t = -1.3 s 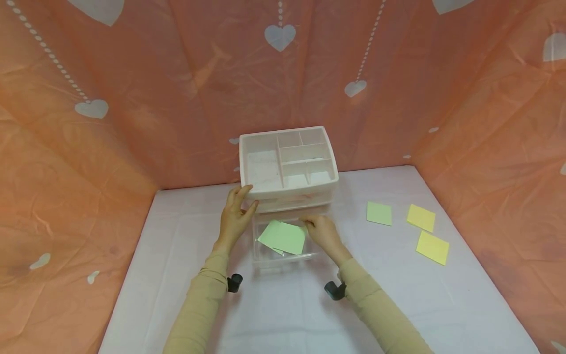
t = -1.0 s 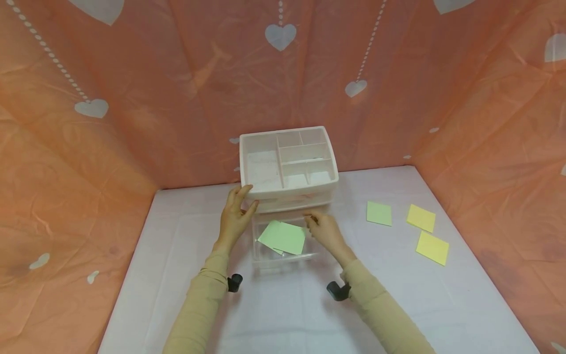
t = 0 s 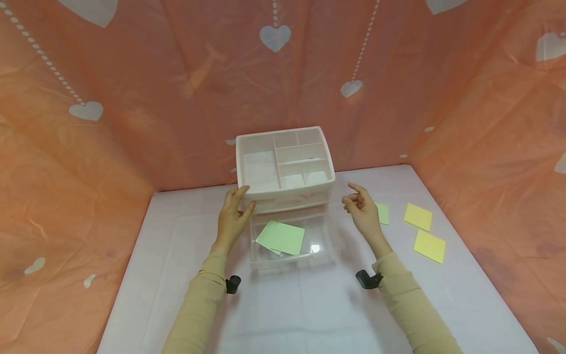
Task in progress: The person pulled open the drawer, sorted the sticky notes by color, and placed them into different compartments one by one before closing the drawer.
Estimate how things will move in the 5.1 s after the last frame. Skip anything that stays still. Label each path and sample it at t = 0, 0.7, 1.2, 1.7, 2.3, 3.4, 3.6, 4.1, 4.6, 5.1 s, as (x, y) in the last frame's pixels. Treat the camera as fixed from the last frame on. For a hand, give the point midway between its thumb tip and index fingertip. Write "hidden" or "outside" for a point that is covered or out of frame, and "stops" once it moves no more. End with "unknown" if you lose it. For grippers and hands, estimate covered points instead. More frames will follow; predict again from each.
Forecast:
green sticky note pad: (380, 213) (380, 213) (380, 213) (380, 213) (376, 211) (380, 211) (380, 208) (377, 204) (369, 200) (352, 201)
right hand: (342, 190) (372, 203) (381, 216) (382, 222) (383, 225) (388, 217) (388, 215) (388, 209) (383, 203) (366, 202)

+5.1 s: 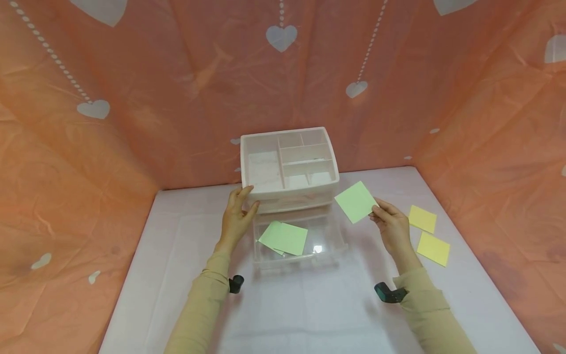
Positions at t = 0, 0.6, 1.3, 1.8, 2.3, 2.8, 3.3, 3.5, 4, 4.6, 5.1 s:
green sticky note pad: (356, 202) (323, 213) (304, 233) stops
right hand: (370, 203) (335, 210) (311, 224) (312, 225) (313, 226) (314, 226) (308, 222) (306, 219) (302, 236) (298, 268) (294, 272)

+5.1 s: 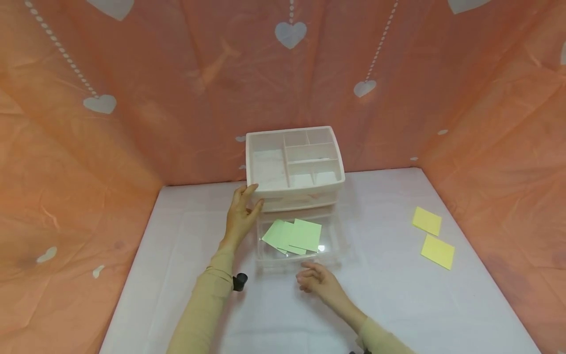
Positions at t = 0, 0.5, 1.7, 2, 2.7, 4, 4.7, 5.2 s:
clear plastic drawer: (297, 240) (297, 239) (298, 218) (298, 214) stops
right hand: (297, 272) (300, 262) (296, 224) (294, 219) (296, 217) (299, 226) (300, 230) (303, 239)

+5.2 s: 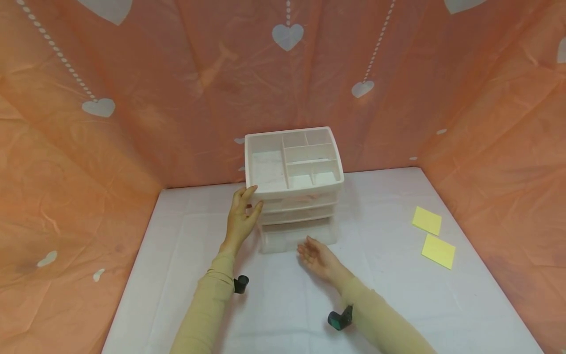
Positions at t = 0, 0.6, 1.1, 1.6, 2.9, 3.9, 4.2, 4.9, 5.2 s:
right hand: (303, 240) (304, 254) (305, 263) (303, 265) (367, 213) (442, 232) (448, 246) (447, 254) (451, 252)

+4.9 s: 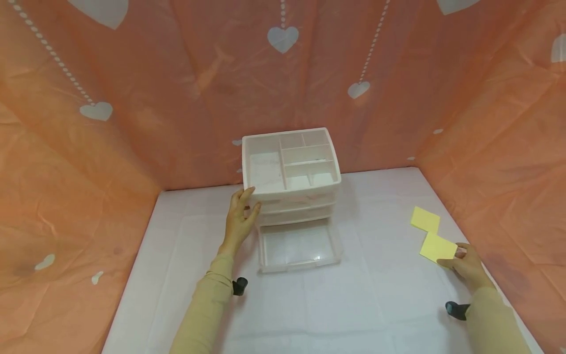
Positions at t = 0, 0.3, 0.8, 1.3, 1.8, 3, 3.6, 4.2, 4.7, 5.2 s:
yellow sticky note pad: (439, 249) (440, 250) (440, 248) (432, 246) (413, 232) (339, 222) (306, 230) (283, 241) (278, 248) (279, 249)
right hand: (446, 254) (450, 252) (450, 250) (443, 249) (425, 235) (349, 219) (316, 225) (291, 232) (285, 242) (287, 245)

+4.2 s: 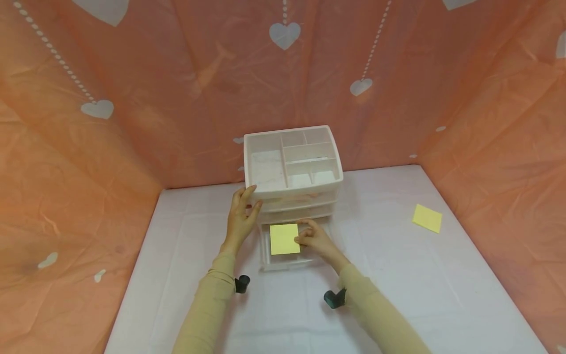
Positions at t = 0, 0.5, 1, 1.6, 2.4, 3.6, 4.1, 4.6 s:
yellow sticky note pad: (427, 218) (427, 218) (427, 218) (427, 218) (427, 218) (427, 218) (423, 218) (415, 219)
right hand: (292, 230) (287, 240) (288, 243) (289, 240) (337, 210) (437, 228) (426, 228) (417, 232)

